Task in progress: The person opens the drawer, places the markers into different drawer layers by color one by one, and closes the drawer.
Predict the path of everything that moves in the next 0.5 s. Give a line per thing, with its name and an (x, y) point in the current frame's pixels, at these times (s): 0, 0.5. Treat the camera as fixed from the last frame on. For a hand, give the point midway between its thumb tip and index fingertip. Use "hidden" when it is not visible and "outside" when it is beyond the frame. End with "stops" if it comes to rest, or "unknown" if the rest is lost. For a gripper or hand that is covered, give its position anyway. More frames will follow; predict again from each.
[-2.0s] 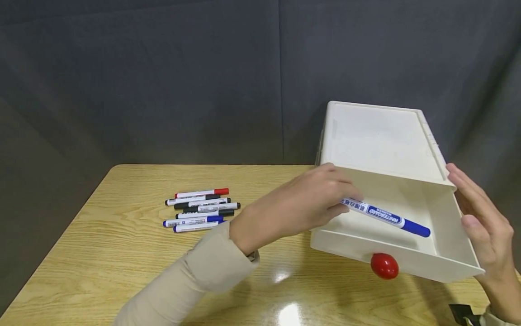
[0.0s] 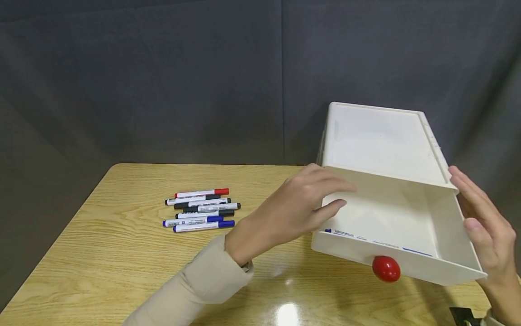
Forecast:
left hand: (345, 195) (325, 191)

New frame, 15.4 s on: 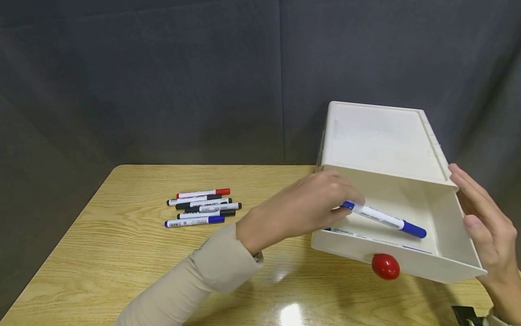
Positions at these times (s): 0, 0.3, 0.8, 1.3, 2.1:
white marker with blue cap and blue end: (382, 218) (381, 221) (382, 225) (377, 235) (377, 235)
left hand: (347, 209) (345, 214) (347, 216) (354, 202) (328, 187)

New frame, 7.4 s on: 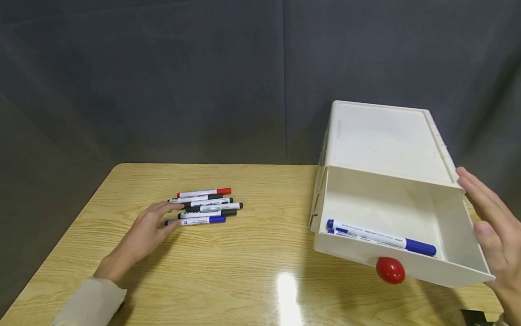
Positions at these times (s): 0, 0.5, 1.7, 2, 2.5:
white marker with blue cap and barcode: (195, 221) (195, 221) (193, 225) (200, 219) (211, 213)
left hand: (189, 212) (184, 217) (183, 222) (188, 217) (198, 211)

